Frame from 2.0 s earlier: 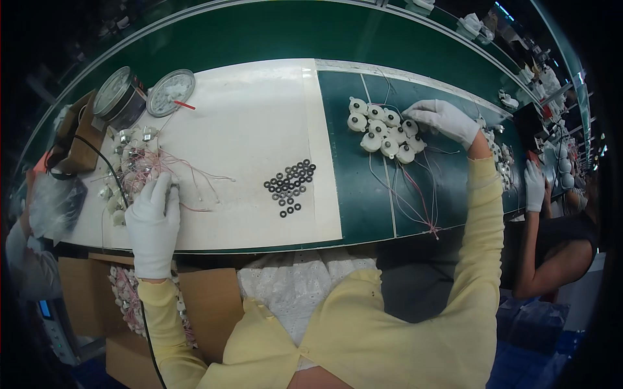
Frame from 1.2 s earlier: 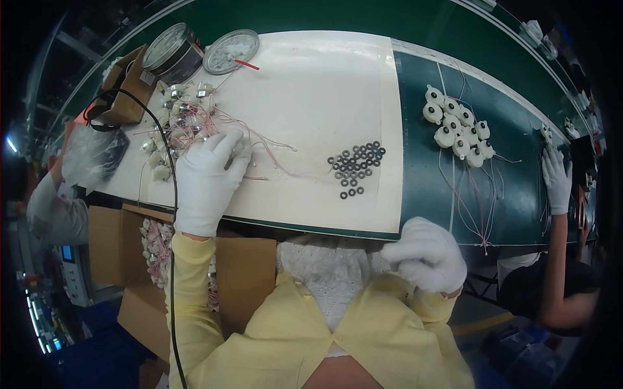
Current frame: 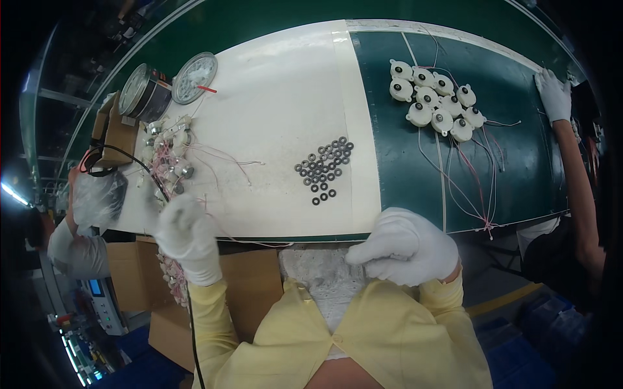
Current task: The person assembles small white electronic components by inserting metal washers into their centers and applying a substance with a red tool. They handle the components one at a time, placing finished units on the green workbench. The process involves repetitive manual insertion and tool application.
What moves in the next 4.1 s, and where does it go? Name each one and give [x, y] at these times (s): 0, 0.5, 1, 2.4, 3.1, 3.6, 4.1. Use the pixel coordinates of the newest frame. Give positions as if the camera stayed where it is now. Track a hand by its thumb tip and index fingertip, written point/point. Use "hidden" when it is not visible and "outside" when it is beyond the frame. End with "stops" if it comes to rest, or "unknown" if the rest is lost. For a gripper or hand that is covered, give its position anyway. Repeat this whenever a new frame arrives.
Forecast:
small white round motor with wires: [195, 216] [258, 172] [273, 172] [289, 157] [413, 214] [480, 141] hidden
left hand: [188, 199]/[180, 194] [252, 159]/[257, 160] [278, 159]/[277, 155] [275, 170]/[282, 159] [361, 229]/[366, 181] [243, 199]/[232, 170] [228, 208]/[209, 191]
right hand: [368, 272]/[355, 262] [366, 278]/[351, 266] [362, 284]/[354, 273] [359, 281]/[348, 270] [398, 216]/[404, 185] [481, 153]/[488, 137] [319, 71]/[314, 32]

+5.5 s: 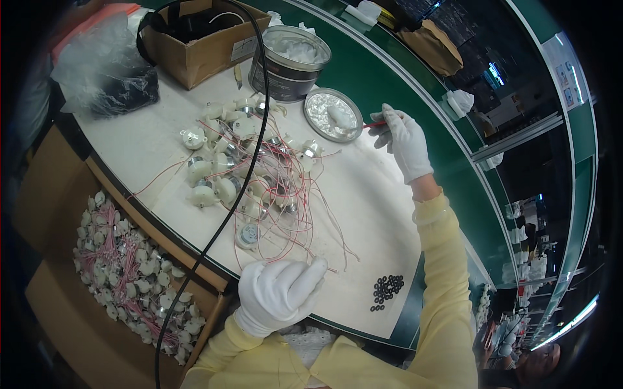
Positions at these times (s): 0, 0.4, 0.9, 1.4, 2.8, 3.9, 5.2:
red-handled brush: [368, 125] [369, 125] [485, 249] [457, 261] [452, 264] [453, 274] [460, 286]
left hand: [314, 279]/[320, 260] [306, 281]/[319, 261] [289, 273]/[293, 257] [266, 272]/[268, 252] [262, 270]/[268, 253] [261, 270]/[263, 252] [236, 262]/[240, 240]
right hand: [383, 106]/[371, 117] [387, 106]/[374, 118] [511, 248]/[497, 242] [474, 263]/[463, 259] [468, 267]/[459, 263] [467, 279]/[459, 273] [474, 292]/[466, 286]

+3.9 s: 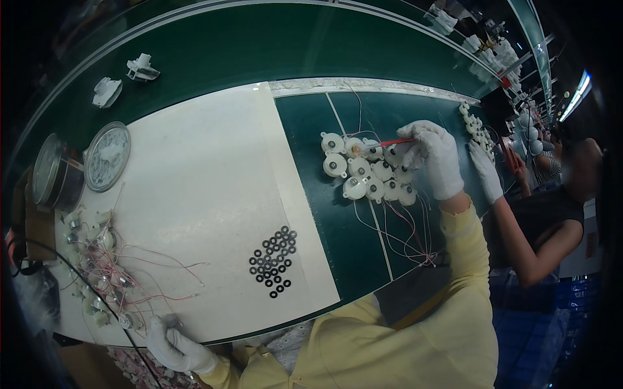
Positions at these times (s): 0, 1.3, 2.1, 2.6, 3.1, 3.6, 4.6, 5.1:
red-handled brush: [387, 143] [415, 148] [416, 152] [431, 154] [410, 163] [419, 164] [386, 176] [386, 174]
right hand: [417, 131]/[399, 133] [443, 139]/[426, 138] [444, 144]/[428, 144] [460, 149]/[442, 146] [440, 154]/[423, 154] [448, 159]/[431, 158] [421, 187]/[405, 184] [422, 186]/[406, 182]

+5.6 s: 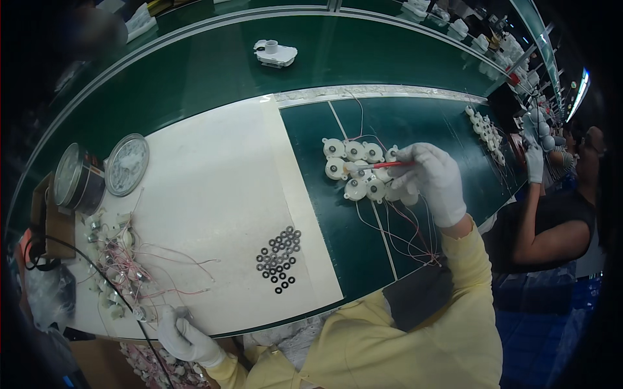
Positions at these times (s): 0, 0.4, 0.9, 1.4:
red-handled brush: [379, 165] [366, 159] [361, 168] [365, 172]
right hand: [415, 150]/[397, 155] [398, 145]/[382, 151] [398, 172]/[380, 172] [401, 171]/[382, 172]

